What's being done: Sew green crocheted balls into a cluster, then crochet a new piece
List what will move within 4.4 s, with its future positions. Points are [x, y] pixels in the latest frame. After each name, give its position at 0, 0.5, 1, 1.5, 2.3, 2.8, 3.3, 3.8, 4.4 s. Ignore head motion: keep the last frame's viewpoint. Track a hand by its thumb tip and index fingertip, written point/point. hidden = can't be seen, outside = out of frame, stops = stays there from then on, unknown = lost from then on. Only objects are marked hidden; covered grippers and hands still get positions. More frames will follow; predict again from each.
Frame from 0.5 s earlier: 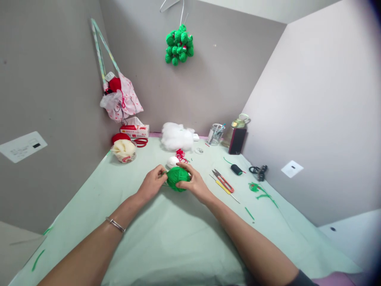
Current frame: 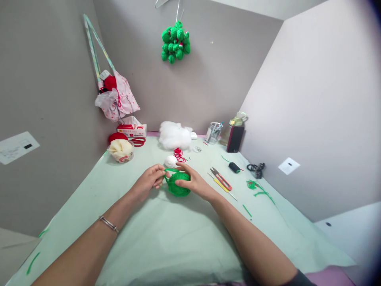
green yarn ball: [179, 184] [182, 183] [176, 184] [177, 178] [136, 144] stops
yellow-handled crochet hook: [221, 185] [221, 185] [221, 185] [221, 185] [221, 185] [221, 185] [221, 185] [212, 190] [191, 199]
green working yarn and crochet piece: [167, 175] [163, 174] [162, 179] [159, 180] [161, 182] [168, 190] [170, 190] [169, 185] [179, 180]
left hand: [167, 171]/[164, 173] [169, 177]/[169, 165] [165, 183]/[165, 180] [159, 174]/[152, 174] [156, 157]/[163, 158] [171, 166]/[181, 170] [181, 177]/[182, 181] [179, 175]/[179, 173] [185, 180]/[183, 181]
right hand: [175, 181]/[175, 163] [184, 179]/[177, 163] [175, 193]/[171, 170] [182, 168]/[174, 164] [173, 163]/[171, 167] [177, 190]/[173, 190] [177, 187]/[176, 195] [218, 181]/[213, 183] [184, 190]/[182, 193]

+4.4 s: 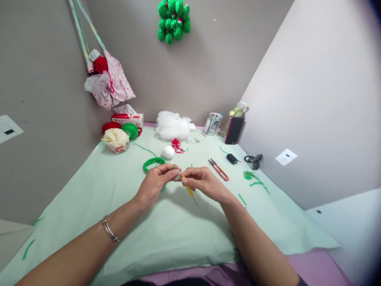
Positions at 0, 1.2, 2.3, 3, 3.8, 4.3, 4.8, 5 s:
yellow-handled crochet hook: [188, 188] [175, 185] [175, 181] [181, 172] [206, 173] [211, 172] [209, 165] [208, 168]
red thread snips: [218, 170] [240, 183] [222, 175] stops
green working yarn and crochet piece: [176, 170] [167, 174] [164, 176] [166, 174] [174, 169] [174, 168] [175, 169] [178, 170]
left hand: [182, 169]/[180, 171] [178, 166]/[175, 169] [173, 161]/[171, 165] [175, 163]/[175, 160] [182, 169]/[180, 171] [184, 172]/[180, 171] [185, 174]/[182, 171] [186, 178]/[186, 168]
right hand: [181, 179]/[179, 183] [236, 184]/[236, 189] [175, 195]/[181, 197] [186, 178]/[179, 178] [190, 171]/[184, 170] [195, 168]/[189, 173] [198, 163]/[195, 166] [196, 168]/[193, 167]

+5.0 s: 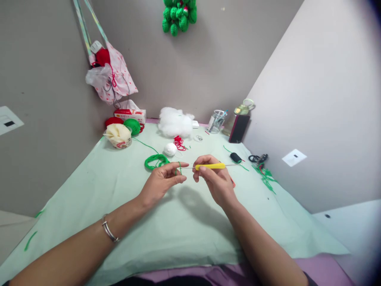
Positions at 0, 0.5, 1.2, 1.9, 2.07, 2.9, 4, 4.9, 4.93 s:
yellow-handled crochet hook: [211, 167] [193, 171] [203, 161] [197, 166] [197, 167] [198, 167] [207, 188] [214, 161] [214, 161]
green working yarn and crochet piece: [180, 168] [180, 170] [183, 170] [184, 171] stops
left hand: [188, 176]/[189, 165] [190, 182]/[189, 163] [187, 176]/[186, 180] [187, 174]/[188, 169] [186, 173]/[186, 167] [187, 173]/[185, 170] [183, 169]/[183, 159] [186, 172]/[188, 166] [186, 172]/[188, 166]
right hand: [198, 166]/[196, 165] [184, 174]/[186, 177] [190, 168]/[191, 167] [184, 175]/[188, 174] [183, 175]/[188, 175] [184, 173]/[189, 173] [191, 179]/[183, 178] [201, 162]/[194, 169] [202, 161]/[194, 168]

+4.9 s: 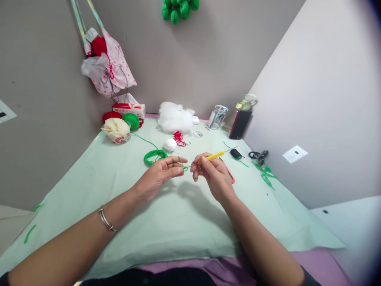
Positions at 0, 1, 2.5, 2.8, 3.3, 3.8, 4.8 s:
yellow-handled crochet hook: [214, 156] [214, 159] [202, 228] [239, 198] [224, 194] [229, 190] [221, 207]
green working yarn and crochet piece: [185, 168] [186, 169] [185, 185] [185, 191] [187, 194] stops
left hand: [185, 167]/[188, 161] [191, 175]/[190, 165] [195, 194]/[186, 170] [192, 193]/[190, 175] [194, 194]/[191, 172] [189, 193]/[191, 175] [193, 193]/[194, 181]
right hand: [202, 156]/[194, 164] [199, 160]/[191, 162] [191, 202]/[186, 191] [214, 192]/[204, 192] [204, 189]/[197, 190] [212, 189]/[200, 191] [197, 200]/[189, 194]

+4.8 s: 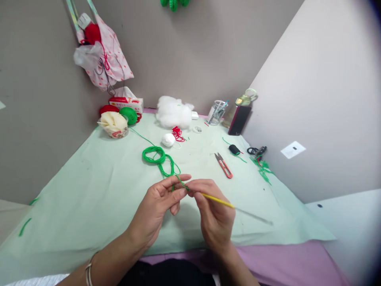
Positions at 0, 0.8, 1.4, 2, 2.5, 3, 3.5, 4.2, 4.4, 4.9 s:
yellow-handled crochet hook: [218, 200] [219, 204] [228, 187] [229, 193] [224, 197] [221, 193] [219, 235] [229, 192] [206, 223] [226, 189]
green working yarn and crochet piece: [185, 188] [184, 187] [185, 187] [187, 193] [188, 190] [191, 192] [186, 190] [188, 190] [188, 186] [191, 193]
right hand: [194, 193]/[186, 188] [196, 193]/[189, 190] [215, 184]/[207, 185] [210, 192]/[199, 190] [201, 193]/[193, 189] [204, 188]/[197, 186] [197, 208]/[189, 199] [208, 192]/[199, 190] [195, 198]/[188, 191] [209, 188]/[199, 187]

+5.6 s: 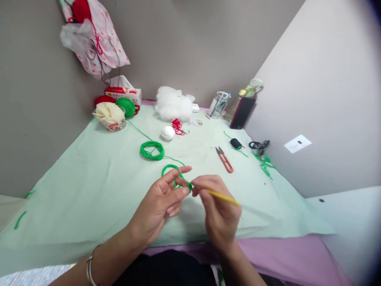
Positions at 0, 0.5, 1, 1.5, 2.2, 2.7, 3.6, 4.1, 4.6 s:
yellow-handled crochet hook: [224, 198] [223, 188] [203, 224] [224, 206] [232, 203] [220, 205] [223, 187] [226, 213] [226, 191]
right hand: [201, 189]/[193, 183] [207, 183]/[198, 181] [199, 199]/[188, 191] [203, 191]/[195, 184] [206, 195]/[195, 189] [199, 190]/[189, 184] [205, 184]/[196, 182] [201, 198]/[189, 188] [207, 185]/[196, 183]

